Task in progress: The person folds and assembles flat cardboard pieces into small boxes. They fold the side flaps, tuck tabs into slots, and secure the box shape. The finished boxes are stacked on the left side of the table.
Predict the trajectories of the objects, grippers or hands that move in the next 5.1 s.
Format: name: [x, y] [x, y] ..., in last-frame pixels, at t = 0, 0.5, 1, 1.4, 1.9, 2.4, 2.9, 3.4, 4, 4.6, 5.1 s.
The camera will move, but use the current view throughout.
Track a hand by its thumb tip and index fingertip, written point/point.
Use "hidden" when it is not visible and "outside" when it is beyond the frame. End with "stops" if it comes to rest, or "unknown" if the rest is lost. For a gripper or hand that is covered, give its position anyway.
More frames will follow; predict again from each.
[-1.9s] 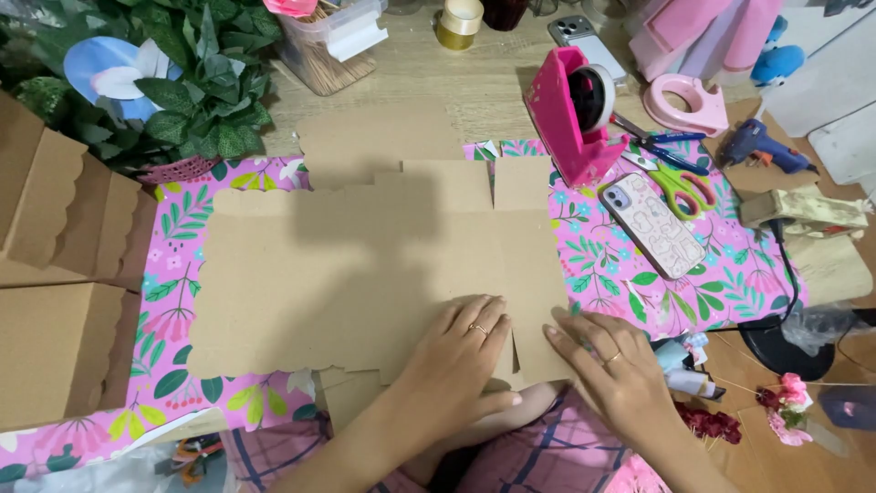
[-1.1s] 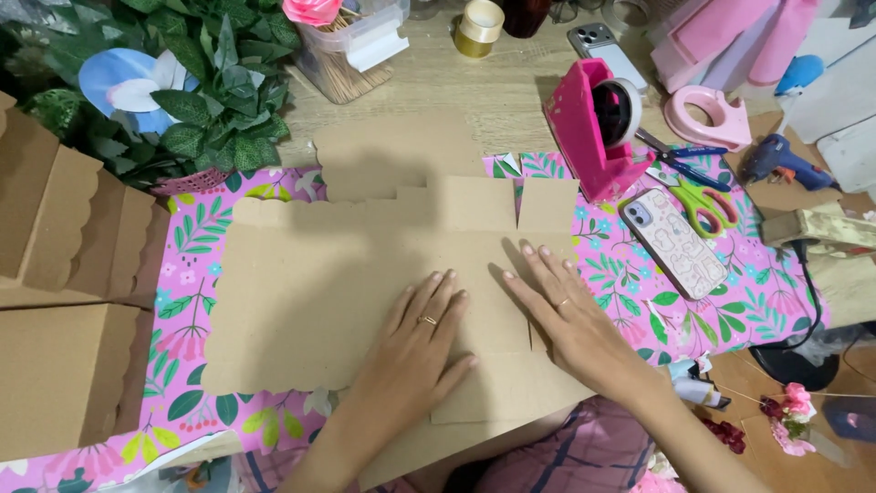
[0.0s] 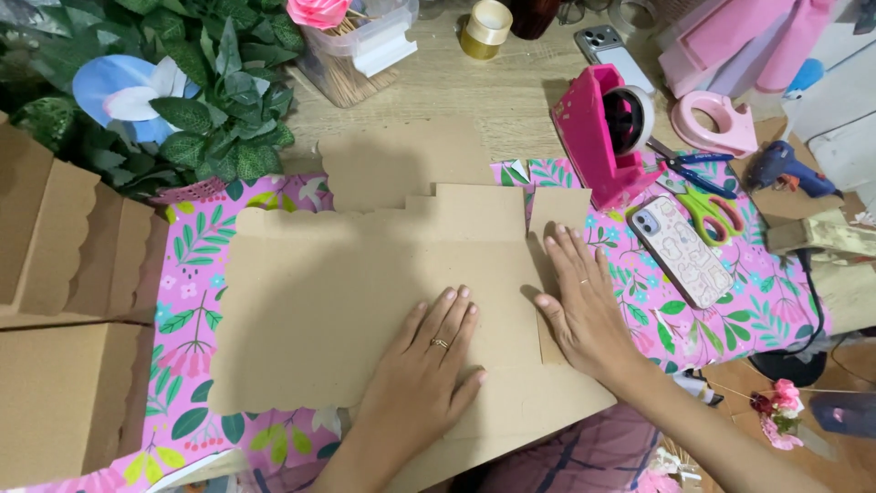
die-cut cardboard box blank: [400, 308] [403, 317] [408, 318] [401, 320] [399, 330] [397, 324] [397, 322] [393, 316] [383, 321] [389, 328] [417, 335]
left hand: [484, 370]/[477, 308] [485, 383]/[478, 323] [487, 384]/[478, 324] [485, 394]/[474, 333] [445, 377]/[458, 328] [485, 444]/[468, 373] [477, 377]/[463, 332] [416, 358]/[407, 305] [390, 357]/[363, 298] [408, 366]/[381, 303] [459, 401]/[434, 329]
right hand: [538, 296]/[547, 240] [600, 405]/[586, 393] [531, 463]/[542, 401] [536, 448]/[509, 382] [557, 436]/[524, 405] [550, 408]/[538, 398] [486, 441]/[470, 354] [463, 350]/[450, 286] [400, 351]/[376, 288] [392, 351]/[368, 290] [481, 384]/[466, 318]

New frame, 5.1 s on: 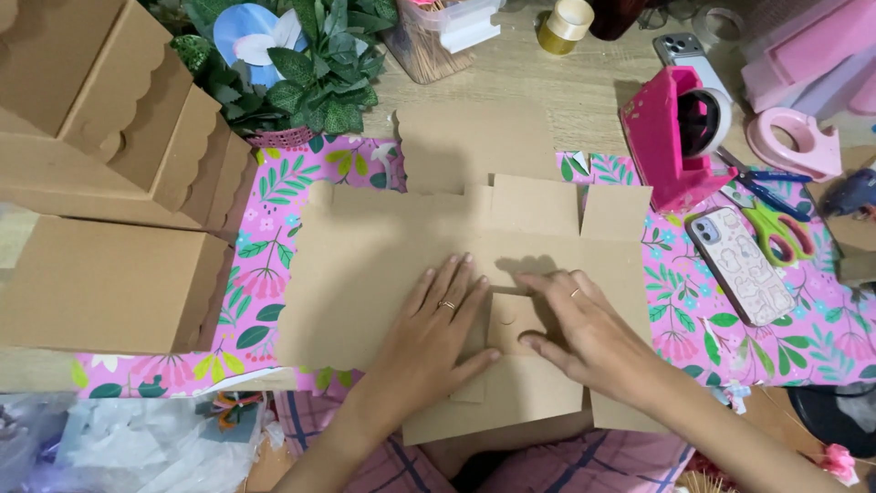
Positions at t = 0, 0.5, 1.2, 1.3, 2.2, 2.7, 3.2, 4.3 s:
die-cut cardboard box blank: [468, 285] [531, 297] [539, 316] [537, 315] [532, 304] [530, 312] [536, 313] [547, 308]
left hand: [499, 352]/[485, 281] [540, 425]/[536, 331] [548, 454]/[544, 347] [551, 454]/[542, 348] [484, 352]/[464, 287] [465, 344]/[450, 288] [489, 446]/[479, 355] [480, 396]/[443, 402]
right hand: [522, 340]/[517, 276] [630, 413]/[626, 400] [565, 436]/[548, 386] [566, 433]/[560, 403] [489, 336]/[477, 273] [450, 322]/[437, 274] [564, 412]/[512, 385] [504, 395]/[497, 382]

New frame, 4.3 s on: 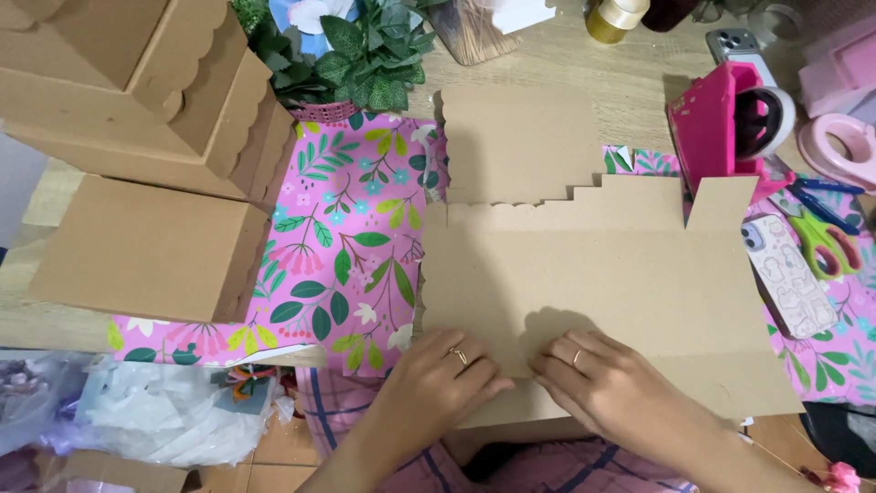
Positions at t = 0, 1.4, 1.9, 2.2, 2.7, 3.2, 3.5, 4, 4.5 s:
die-cut cardboard box blank: [591, 294] [568, 282] [555, 274] [560, 279] [563, 297] [604, 311] [567, 305] [560, 301] [570, 303]
left hand: [517, 379]/[479, 382] [349, 324]/[361, 277] unknown
right hand: [540, 380]/[532, 366] [391, 328]/[371, 290] [328, 357]/[303, 285] [340, 366]/[303, 300] [568, 298]/[542, 271] [805, 362]/[771, 332] [806, 389]/[769, 366] [770, 401]/[755, 386] [789, 369]/[789, 352]

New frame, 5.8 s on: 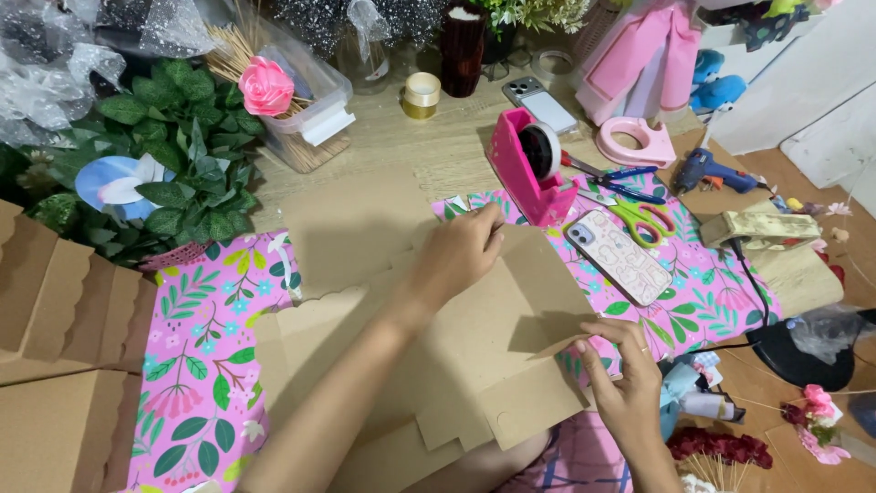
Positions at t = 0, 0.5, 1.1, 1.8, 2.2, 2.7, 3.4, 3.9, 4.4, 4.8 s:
die-cut cardboard box blank: [427, 349] [411, 368] [399, 356] [400, 352] stops
left hand: [495, 236]/[491, 234] [424, 246]/[429, 245] [510, 273]/[506, 264] [517, 327]/[505, 331] [522, 333]/[512, 337] [512, 331]/[535, 313] [524, 332]/[540, 310] [525, 328]/[532, 321] [537, 335]/[539, 323] [543, 342]/[548, 329]
right hand: [582, 343]/[584, 329] [545, 296]/[543, 290] [558, 315]/[535, 314] [597, 357]/[591, 333] [572, 343]/[575, 317] [556, 327]/[563, 300] [555, 331]/[567, 290] [551, 327]/[565, 298] stops

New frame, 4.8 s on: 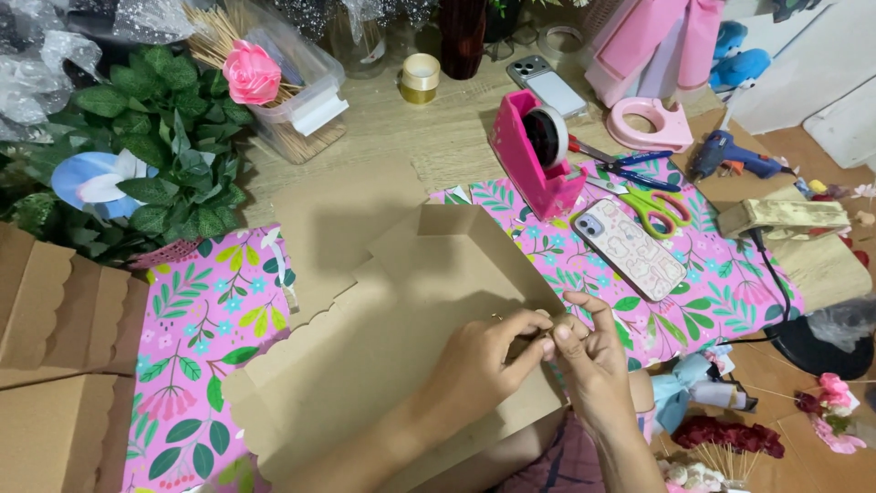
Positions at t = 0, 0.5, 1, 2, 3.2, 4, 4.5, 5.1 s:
die-cut cardboard box blank: [397, 349] [388, 341] [386, 342] [487, 290] [393, 256] [381, 249] [375, 267] [377, 269]
left hand: [547, 344]/[553, 329] [536, 344]/[541, 333] [527, 344]/[531, 341] [421, 395]/[452, 394] [405, 354]/[404, 340] [384, 348]/[390, 339] [372, 363]/[359, 370] [373, 380]/[382, 346]
right hand: [558, 332]/[567, 299] [563, 343]/[564, 336] [554, 330]/[554, 333] [624, 307]/[610, 291] [488, 335]/[454, 315] [429, 351]/[426, 347] [406, 374]/[410, 366] [403, 368]/[403, 368]

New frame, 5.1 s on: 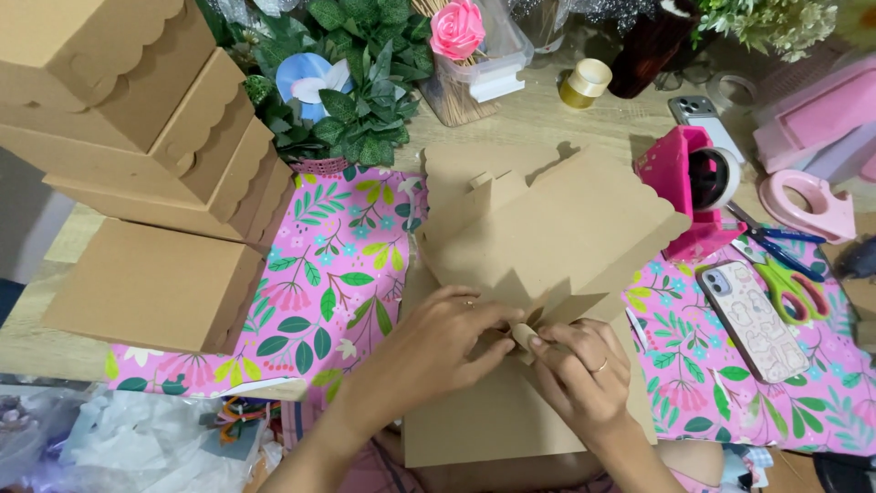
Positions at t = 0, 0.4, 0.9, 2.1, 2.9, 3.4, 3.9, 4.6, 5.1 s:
die-cut cardboard box blank: [545, 244] [540, 241] [528, 231] [531, 231] [530, 246] [548, 244] [564, 257] [529, 288] [533, 293]
left hand: [510, 344]/[524, 316] [510, 344]/[521, 337] [505, 338]/[508, 335] [516, 341]/[504, 324] [505, 341]/[516, 333] [550, 323]/[528, 312] [510, 248]/[513, 213] [478, 199]/[488, 200] [544, 268]/[531, 218]
right hand: [536, 344]/[538, 343] [523, 335]/[533, 345] [530, 344]/[540, 340] [523, 333]/[531, 336] [583, 323]/[571, 296] [566, 309]/[571, 306] [566, 321]/[570, 335] [547, 231]/[539, 207] [535, 295]/[532, 244]

